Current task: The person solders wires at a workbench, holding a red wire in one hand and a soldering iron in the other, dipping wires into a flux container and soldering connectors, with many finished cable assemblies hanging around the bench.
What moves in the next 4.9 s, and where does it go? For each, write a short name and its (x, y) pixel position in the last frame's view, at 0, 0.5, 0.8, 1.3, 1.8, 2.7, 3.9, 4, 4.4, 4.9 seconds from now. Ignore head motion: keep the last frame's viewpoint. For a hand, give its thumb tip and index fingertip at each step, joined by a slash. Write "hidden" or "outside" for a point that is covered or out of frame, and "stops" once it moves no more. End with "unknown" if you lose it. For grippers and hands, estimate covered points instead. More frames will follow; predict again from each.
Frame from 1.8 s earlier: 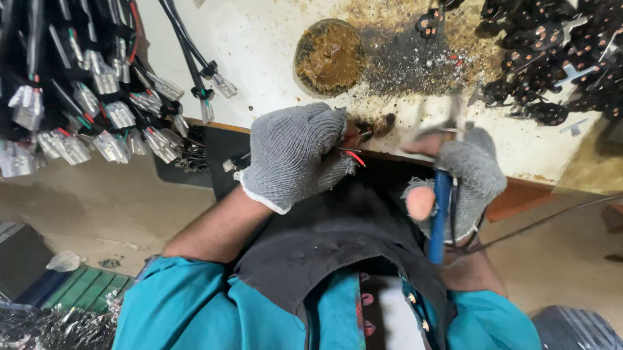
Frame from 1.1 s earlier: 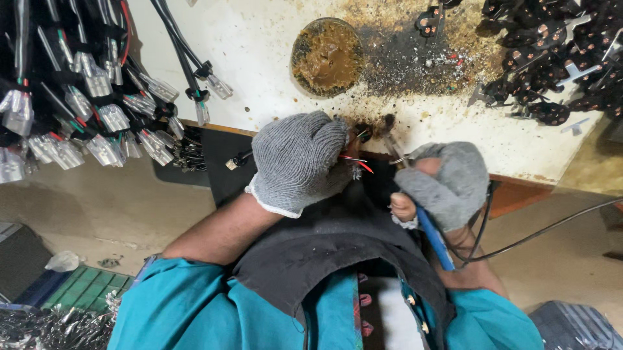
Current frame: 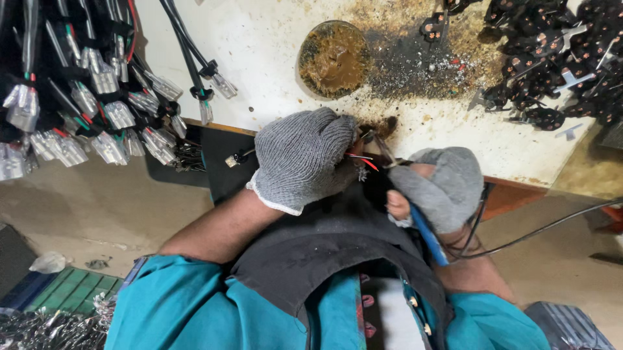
blue-handled soldering iron: (409, 199) (397, 201) (400, 202) (399, 202) (420, 167) (443, 150) (444, 181) (440, 177) (438, 171) (472, 155)
black cable with colored wires and clear plug: (354, 157) (354, 158) (355, 157) (354, 158) (354, 156) (355, 147) (360, 171) (358, 170) (356, 165) (267, 90)
round black connector with copper contacts: (367, 132) (367, 132) (367, 132) (367, 132) (367, 132) (367, 131) (377, 131) (374, 126) (357, 114) (267, 24)
left hand: (358, 148)/(348, 141) (356, 151)/(347, 142) (358, 149)/(349, 136) (358, 144)/(348, 138) (356, 145)/(344, 141) (354, 158)/(347, 136) (354, 181)/(350, 170) (356, 182)/(353, 170) (356, 176)/(347, 164) (291, 90)/(279, 91)
right hand: (381, 191)/(391, 175) (376, 191)/(389, 193) (379, 188)/(391, 183) (380, 192)/(394, 192) (393, 154)/(401, 143) (379, 144)/(442, 123) (381, 175)/(430, 172) (384, 184)/(407, 174) (377, 175)/(376, 165) (415, 127)/(436, 132)

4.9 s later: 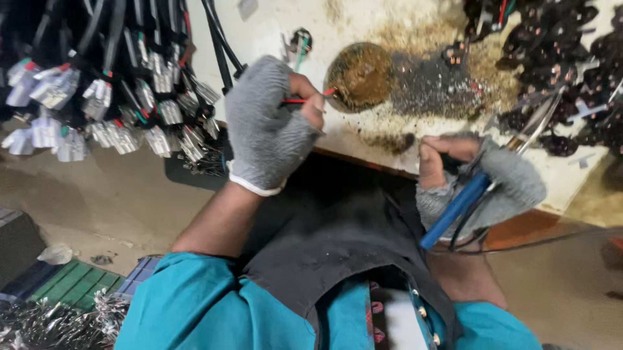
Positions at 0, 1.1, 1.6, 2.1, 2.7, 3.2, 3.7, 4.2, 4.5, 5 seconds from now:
blue-handled soldering iron: (485, 177) (464, 186) (430, 176) (425, 173) (425, 174) (426, 206) (413, 219) (400, 213) (408, 214) (401, 214)
black cable with colored wires and clear plug: (292, 101) (357, 191) (364, 159) (368, 153) stops
round black connector with copper contacts: (301, 41) (392, 160) (377, 148) (375, 143) (376, 143) stops
left hand: (314, 102)/(303, 102) (367, 213)/(361, 193) (355, 172)/(352, 157) (360, 168)/(356, 146) (366, 157)/(362, 143) (370, 155)/(361, 143) (370, 159)/(365, 147) (366, 162)/(366, 146) stops
right hand: (429, 146)/(450, 152) (400, 164)/(427, 163) (386, 164)/(396, 151) (377, 161)/(393, 157) (379, 159)/(395, 145) (384, 215)/(412, 171) (388, 207)/(398, 195) (380, 207)/(388, 201) (389, 202)/(398, 191) (386, 212)/(397, 208)

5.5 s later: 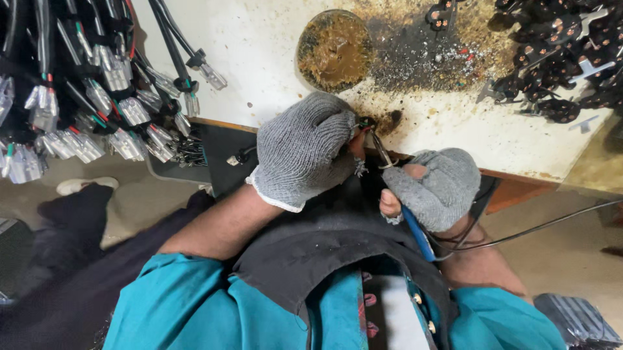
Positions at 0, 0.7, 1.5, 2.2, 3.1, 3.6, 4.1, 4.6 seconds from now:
blue-handled soldering iron: (402, 196) (517, 152) (456, 117) (424, 157) (418, 149) (437, 155) (432, 148) (427, 141)
black cable with colored wires and clear plug: (353, 133) (355, 131) (351, 131) (351, 127) (354, 131) (326, 154) (321, 57) outside
black cable with colored wires and clear plug: (178, 35) (178, 35) (178, 35) (178, 35) (178, 35) (178, 35) (178, 35) outside
round black connector with copper contacts: (438, 17) (438, 17) (417, 94) (409, 106) (406, 108) (406, 108) (397, 109) (389, 110)
left hand: (358, 140)/(353, 129) (359, 141)/(352, 125) (356, 134)/(346, 130) (354, 136)/(345, 126) (354, 143)/(349, 126) (306, 183)/(304, 149) (417, 156)/(423, 130) (188, 25)/(140, 1)
right hand: (377, 187)/(385, 179) (436, 125)/(490, 122) (427, 106)/(429, 103) (399, 142)/(412, 122) (374, 137)/(373, 117) (372, 139)/(399, 131) (417, 112)/(414, 99) (389, 125)/(395, 108)

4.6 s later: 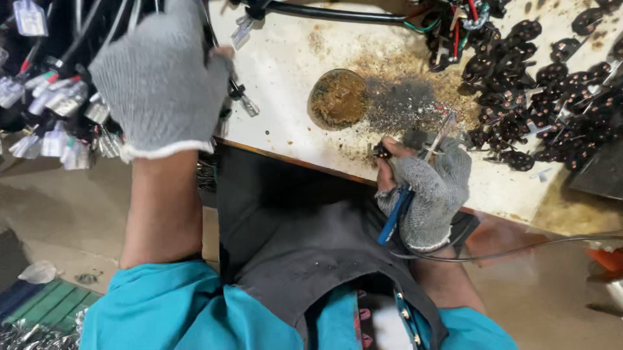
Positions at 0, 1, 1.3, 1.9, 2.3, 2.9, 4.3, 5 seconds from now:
blue-handled soldering iron: (414, 180) (459, 229) (446, 212) (437, 214) (438, 207) (432, 217) (408, 228) (388, 232)
black cable with colored wires and clear plug: (215, 49) (340, 208) (350, 208) (356, 209) (338, 205) (326, 199) (349, 170) (353, 174)
round black connector with copper contacts: (382, 150) (363, 162) stops
left hand: (222, 67)/(190, 47) (280, 240)/(310, 200) (365, 218)/(354, 204) (356, 204)/(345, 205) (353, 228)/(360, 197) (334, 191)/(326, 185) (349, 189)/(336, 169) (355, 182)/(348, 161)
right hand: (382, 164)/(387, 149) (382, 217)/(393, 205) (375, 214)/(384, 204) (377, 216)/(383, 206) (377, 212)/(386, 207) (386, 189)/(411, 193) (378, 223)/(397, 206) (369, 219)/(379, 223)

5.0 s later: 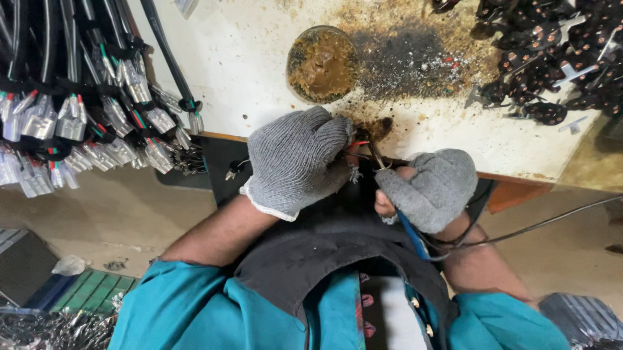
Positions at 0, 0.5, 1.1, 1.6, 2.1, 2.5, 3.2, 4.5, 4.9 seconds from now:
blue-handled soldering iron: (397, 199) (398, 197) (396, 199) (397, 198) (408, 193) (407, 193) (434, 153) (442, 164) (441, 161)
black cable with colored wires and clear plug: (352, 147) (353, 145) (354, 147) (354, 145) (353, 144) (355, 143) (354, 145) (359, 161) (353, 164)
round black connector with copper contacts: (362, 135) (362, 135) (362, 135) (362, 135) (362, 135) (362, 135) (362, 135) (365, 123) (355, 119)
left hand: (356, 154)/(346, 133) (357, 151)/(347, 132) (358, 151)/(349, 131) (356, 158)/(350, 130) (354, 155)/(345, 133) (357, 153)/(347, 131) (357, 155)/(348, 133) (350, 170)/(349, 151) (357, 173)/(346, 163)
right hand: (375, 188)/(387, 190) (378, 193)/(386, 184) (370, 198)/(383, 192) (377, 194)/(387, 190) (379, 177)/(387, 168) (379, 181)/(390, 177) (386, 147)/(426, 125) (372, 165)/(400, 159) (362, 164)/(374, 154)

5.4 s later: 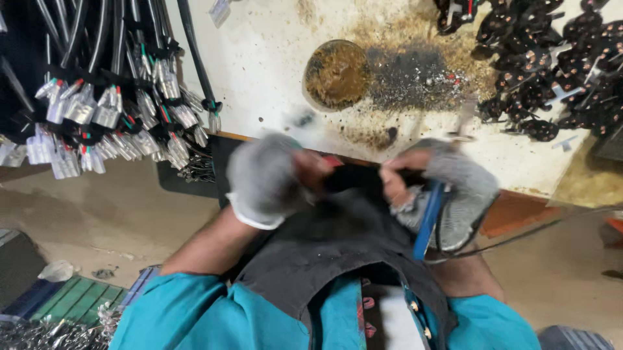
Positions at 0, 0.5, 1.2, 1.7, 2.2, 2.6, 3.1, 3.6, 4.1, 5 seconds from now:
blue-handled soldering iron: (440, 183) (448, 165) (439, 187) (410, 166) (411, 167) (414, 176) (411, 212) (398, 211) (411, 214) (401, 216)
black cable with colored wires and clear plug: (321, 162) (276, 103) (351, 189) (354, 155) stops
round black connector with copper contacts: (303, 120) (286, 57) (384, 165) (362, 143) (362, 143) (361, 143) (366, 145) stops
left hand: (334, 166)/(319, 170) (304, 106)/(285, 105) (362, 213)/(347, 197) (349, 167)/(344, 152) (352, 166)/(348, 144) (355, 155)/(349, 145) (359, 155)/(353, 148) (360, 160)/(356, 148) (361, 158)/(356, 146) (357, 163)/(356, 146)
right hand: (394, 168)/(403, 163) (394, 150)/(409, 154) (376, 172)/(386, 156) (364, 162)/(381, 153) (369, 160)/(381, 150) (369, 183)/(385, 149) (384, 207)/(393, 199) (376, 206)/(383, 196) (388, 207)/(395, 190) (382, 214)/(389, 201)

